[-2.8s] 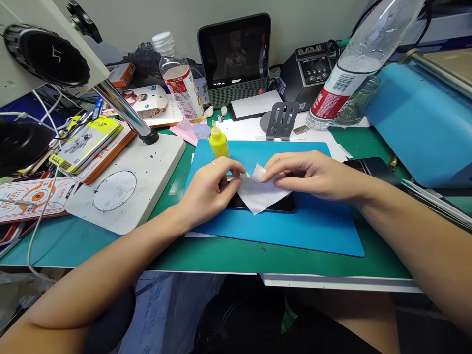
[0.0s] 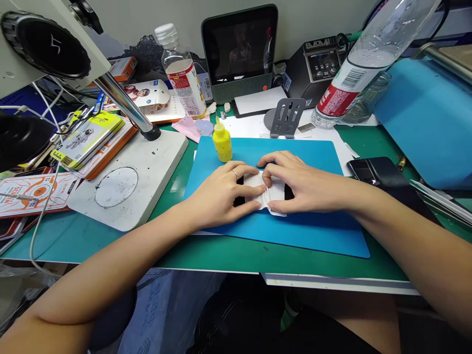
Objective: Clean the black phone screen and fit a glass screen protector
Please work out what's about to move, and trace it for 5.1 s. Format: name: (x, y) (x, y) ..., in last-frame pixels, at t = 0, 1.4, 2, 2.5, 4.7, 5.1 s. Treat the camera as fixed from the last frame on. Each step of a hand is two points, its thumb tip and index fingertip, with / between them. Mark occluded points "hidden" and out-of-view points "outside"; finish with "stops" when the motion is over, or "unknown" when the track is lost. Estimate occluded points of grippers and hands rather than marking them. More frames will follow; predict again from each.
white cleaning cloth: (264, 192) (263, 191) (256, 177) (273, 165) (276, 195) (280, 199)
left hand: (260, 204)/(266, 193) (257, 201)/(263, 189) (241, 166)/(242, 171) (245, 175)/(251, 167) (275, 238)/(273, 196) (270, 236)/(274, 201)
right hand: (271, 206)/(271, 189) (267, 206)/(269, 188) (275, 169)/(273, 170) (283, 156)/(281, 155) (285, 187)/(272, 191) (285, 183)/(271, 185)

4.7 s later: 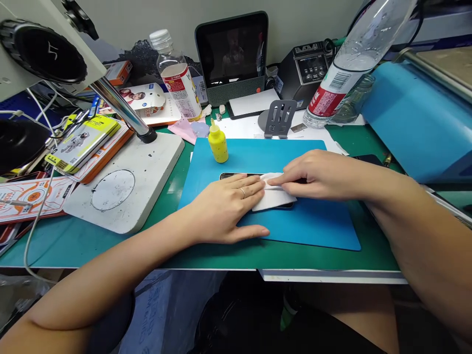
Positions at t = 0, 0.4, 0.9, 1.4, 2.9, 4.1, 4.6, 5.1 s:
white cleaning cloth: (271, 193) (275, 197) (275, 185) (258, 194) (230, 190) (250, 191) (237, 203) (237, 203)
left hand: (271, 234)/(268, 194) (266, 233)/(269, 199) (267, 225)/(272, 188) (257, 202)/(256, 193) (283, 235)/(248, 181) (256, 234)/(268, 204) (237, 196)/(238, 195) (237, 190)/(228, 193)
right hand: (280, 185)/(268, 189) (280, 181)/(266, 184) (281, 156)/(268, 154) (279, 154)/(268, 153) (278, 155)/(270, 161) (279, 165)/(269, 172) (274, 167)/(268, 169) (277, 169)/(272, 168)

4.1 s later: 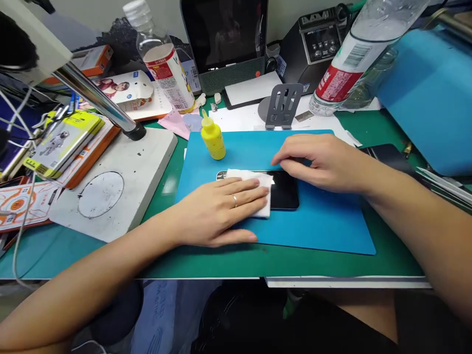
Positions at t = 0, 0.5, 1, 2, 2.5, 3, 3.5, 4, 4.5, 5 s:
white cleaning cloth: (252, 191) (238, 206) (237, 204) (269, 170) (259, 166) (249, 171) (252, 171) (260, 176) (255, 169) (251, 165)
left hand: (259, 240)/(273, 205) (238, 199)/(238, 196) (237, 191)/(227, 194) (239, 178)/(236, 179) (236, 175)/(236, 177) (227, 175)/(222, 182) (243, 179)/(248, 150) (245, 176)/(247, 144) (239, 170)/(236, 172) (235, 170)/(240, 155)
right hand: (285, 161)/(274, 168) (279, 162)/(271, 164) (283, 164)/(276, 163) (273, 170)/(279, 180) (266, 166)/(267, 174) (271, 162)/(258, 160) (270, 163)/(265, 165) (271, 166)/(262, 172) (273, 157)/(262, 155) (273, 158)/(265, 158)

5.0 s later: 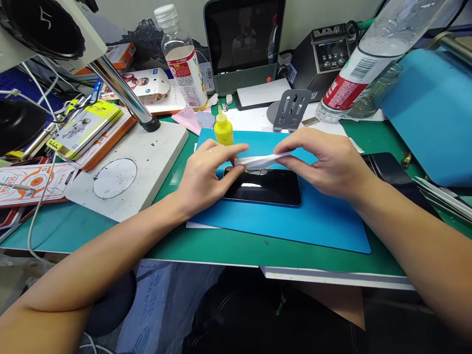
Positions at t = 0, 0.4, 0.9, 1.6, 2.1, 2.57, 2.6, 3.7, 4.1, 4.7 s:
white cleaning cloth: (257, 161) (260, 169) (253, 179) (263, 184) (270, 161) (243, 197) (244, 197) (260, 196) (259, 198) (263, 187)
left hand: (241, 165)/(248, 151) (244, 163)/(241, 165) (245, 167)/(245, 166) (248, 184)/(276, 171) (239, 183)/(271, 173) (249, 212)/(250, 201) (247, 208)/(245, 202) (253, 219)/(255, 191) (253, 212)/(253, 194) (274, 226)/(266, 181)
right hand: (278, 156)/(271, 156) (277, 161)/(270, 160) (267, 171)/(263, 169) (268, 178)/(257, 180) (281, 155)/(266, 147) (281, 153)/(264, 143) (281, 153)/(263, 143) (267, 174)/(265, 176) (266, 173)/(265, 177) (279, 163)/(279, 165)

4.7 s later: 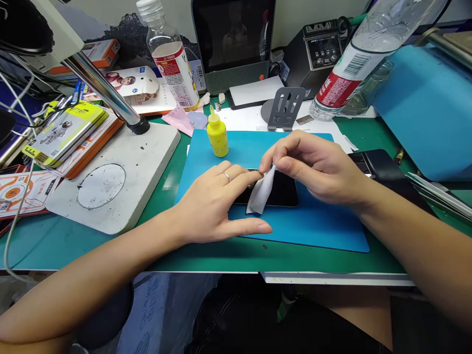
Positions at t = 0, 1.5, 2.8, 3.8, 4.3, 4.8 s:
white cleaning cloth: (261, 191) (256, 189) (291, 189) (212, 183) (204, 190) (180, 180)
left hand: (274, 231)/(263, 183) (264, 228)/(269, 181) (303, 242)/(298, 179) (217, 182)/(212, 182) (221, 193)/(203, 192) (236, 205)/(228, 163)
right hand: (277, 165)/(277, 167) (275, 150)/(259, 133) (293, 132)/(270, 127) (269, 210)/(250, 167) (272, 198)/(253, 171) (273, 197)/(258, 172)

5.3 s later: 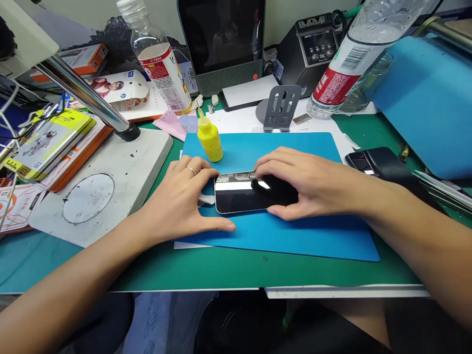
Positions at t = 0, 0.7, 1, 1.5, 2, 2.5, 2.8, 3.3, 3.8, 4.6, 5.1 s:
black-screen smartphone: (257, 192) (214, 188) (214, 166) hidden hidden hidden hidden hidden hidden hidden hidden
left hand: (234, 222)/(220, 179) (236, 222)/(219, 154) (260, 206)/(236, 114) (248, 215)/(224, 113) (252, 222)/(226, 112) (252, 226)/(224, 119) (251, 226)/(231, 126) (252, 227)/(235, 130) (250, 226)/(230, 130) stops
right hand: (272, 206)/(257, 184) (260, 217)/(237, 173) (273, 185)/(247, 116) (229, 188)/(174, 107) (227, 189)/(178, 111) (231, 190)/(181, 125) (231, 191)/(184, 130) (230, 192)/(193, 134) (222, 188)/(194, 141) (224, 192)/(206, 146) (228, 192)/(206, 143)

